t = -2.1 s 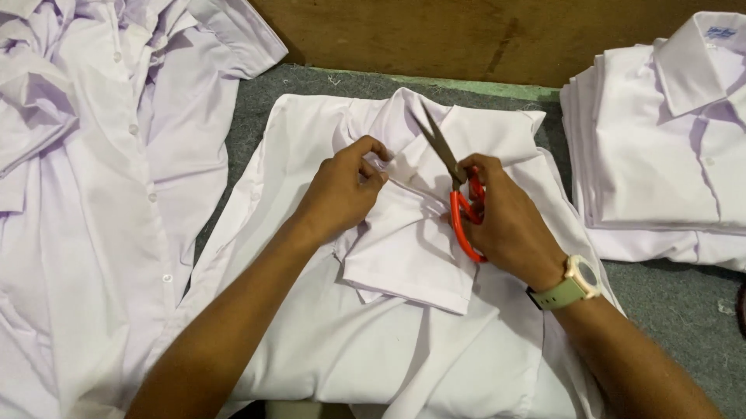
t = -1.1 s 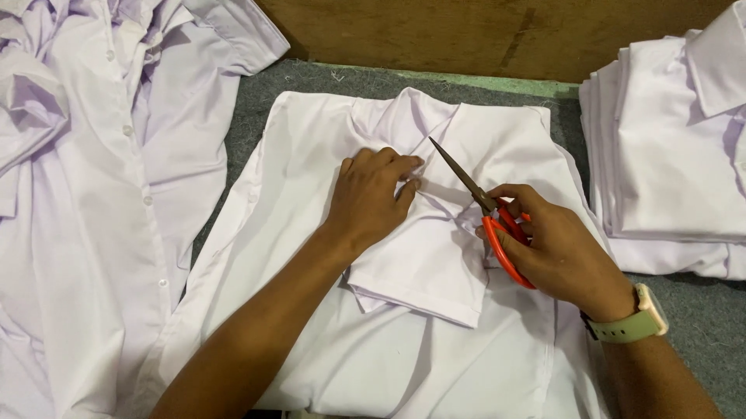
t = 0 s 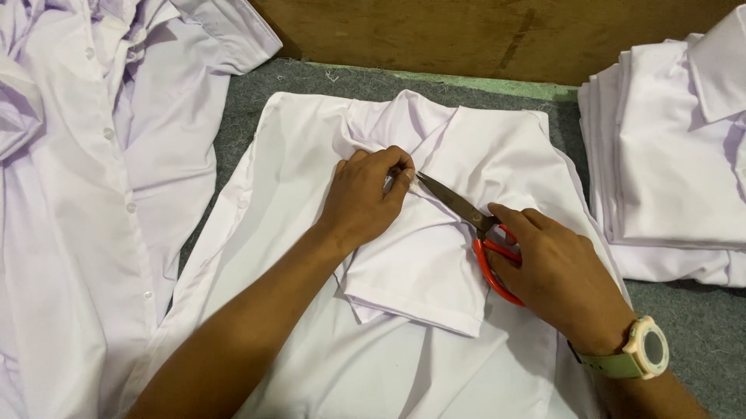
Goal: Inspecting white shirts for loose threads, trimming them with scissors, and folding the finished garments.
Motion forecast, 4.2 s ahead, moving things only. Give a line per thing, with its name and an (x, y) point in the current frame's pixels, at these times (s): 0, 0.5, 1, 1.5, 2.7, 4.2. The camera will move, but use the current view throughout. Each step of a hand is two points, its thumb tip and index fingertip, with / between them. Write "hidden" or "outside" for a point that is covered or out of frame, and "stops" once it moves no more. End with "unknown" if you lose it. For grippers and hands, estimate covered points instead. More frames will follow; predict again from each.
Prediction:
red-handled scissors: (481, 222) (474, 220) (473, 217) (469, 217) (473, 212) (513, 184)
left hand: (408, 176)/(411, 177) (414, 176)/(417, 177) (414, 175)/(417, 175) (412, 175)/(415, 177) (382, 147)/(386, 148) (405, 219)/(411, 203)
right hand: (498, 259)/(492, 210) (489, 252)/(489, 204) (487, 250)/(486, 201) (485, 247)/(483, 199) (483, 244)/(486, 194) (511, 217)/(524, 166)

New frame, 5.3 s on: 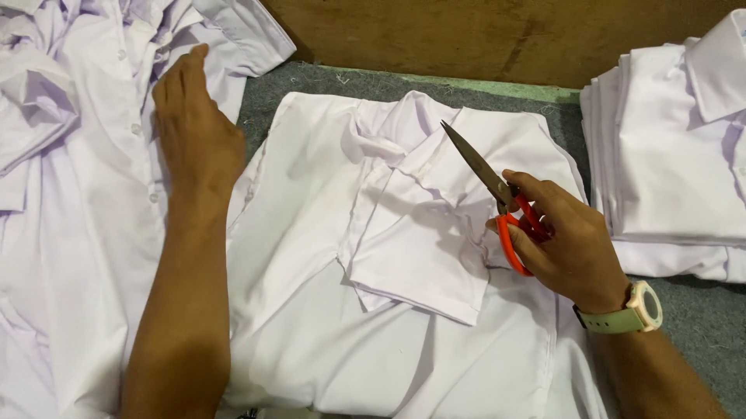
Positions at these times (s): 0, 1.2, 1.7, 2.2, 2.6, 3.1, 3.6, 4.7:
red-handled scissors: (506, 196) (490, 197) (479, 201) (480, 197) (511, 181) (510, 183) (507, 187) (502, 200)
left hand: (217, 115)/(216, 61) (398, 226)/(373, 200) (375, 206)/(374, 208) (370, 239)/(368, 221) (346, 170)/(354, 158) (431, 255)/(420, 208) (422, 266)/(426, 217) (344, 160)/(336, 164)
right hand: (509, 229)/(508, 173) (495, 230)/(495, 172) (488, 235)/(482, 182) (490, 225)/(486, 178) (502, 211)/(514, 158) (507, 215)/(513, 159) (507, 220)/(510, 160) (499, 227)/(504, 175)

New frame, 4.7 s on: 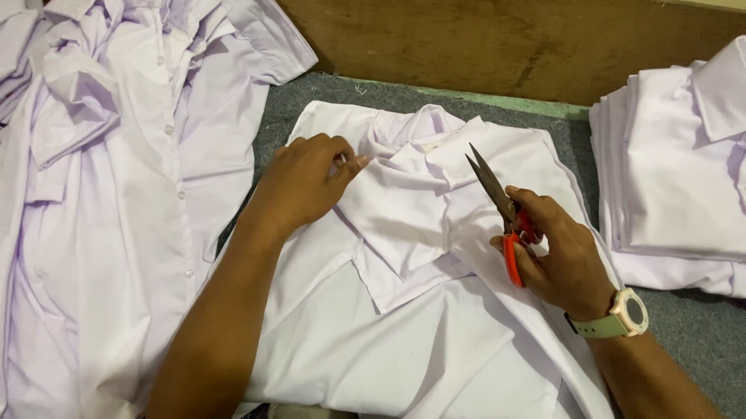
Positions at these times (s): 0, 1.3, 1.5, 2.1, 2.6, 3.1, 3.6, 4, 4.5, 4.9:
red-handled scissors: (508, 212) (500, 199) (497, 203) (512, 200) (529, 203) (525, 202) (524, 203) (519, 204) (508, 209) (490, 220)
left hand: (359, 168)/(351, 172) (358, 177)/(363, 152) (407, 209)/(408, 189) (401, 301)/(419, 230) (410, 252)/(413, 256) (416, 252)/(424, 245) (411, 220)/(416, 203) (414, 212)/(418, 209) (417, 219)/(420, 214) (410, 223)/(416, 213)
right hand: (505, 238)/(512, 187) (481, 233)/(502, 179) (480, 236)/(496, 181) (496, 230)/(515, 175) (508, 232)/(530, 180) (508, 228)/(527, 174) (510, 228)/(526, 176) (507, 228)/(523, 175) (498, 234)/(513, 183) (502, 252)/(496, 196)

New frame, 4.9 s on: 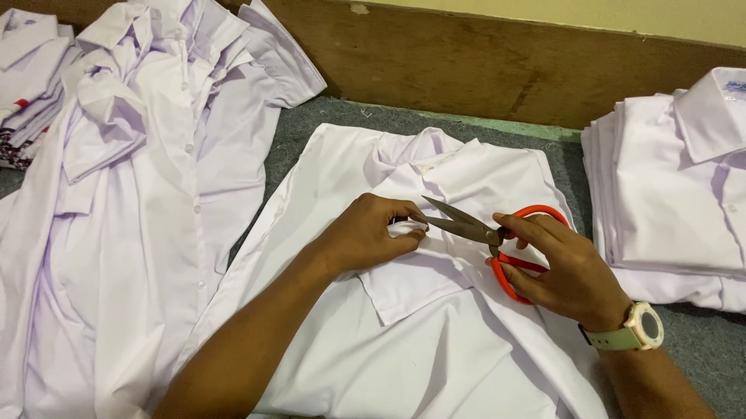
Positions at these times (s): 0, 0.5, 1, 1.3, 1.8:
red-handled scissors: (492, 237) (500, 224) (507, 218) (504, 221) (501, 222)
left hand: (416, 240)/(421, 230) (367, 185)/(350, 186) (374, 232)/(358, 236) (395, 215)/(381, 217) (417, 242)/(414, 208)
right hand: (504, 269)/(497, 215) (511, 259)/(506, 205) (509, 253)/(514, 200) (508, 255)/(510, 201) (506, 256)/(506, 202)

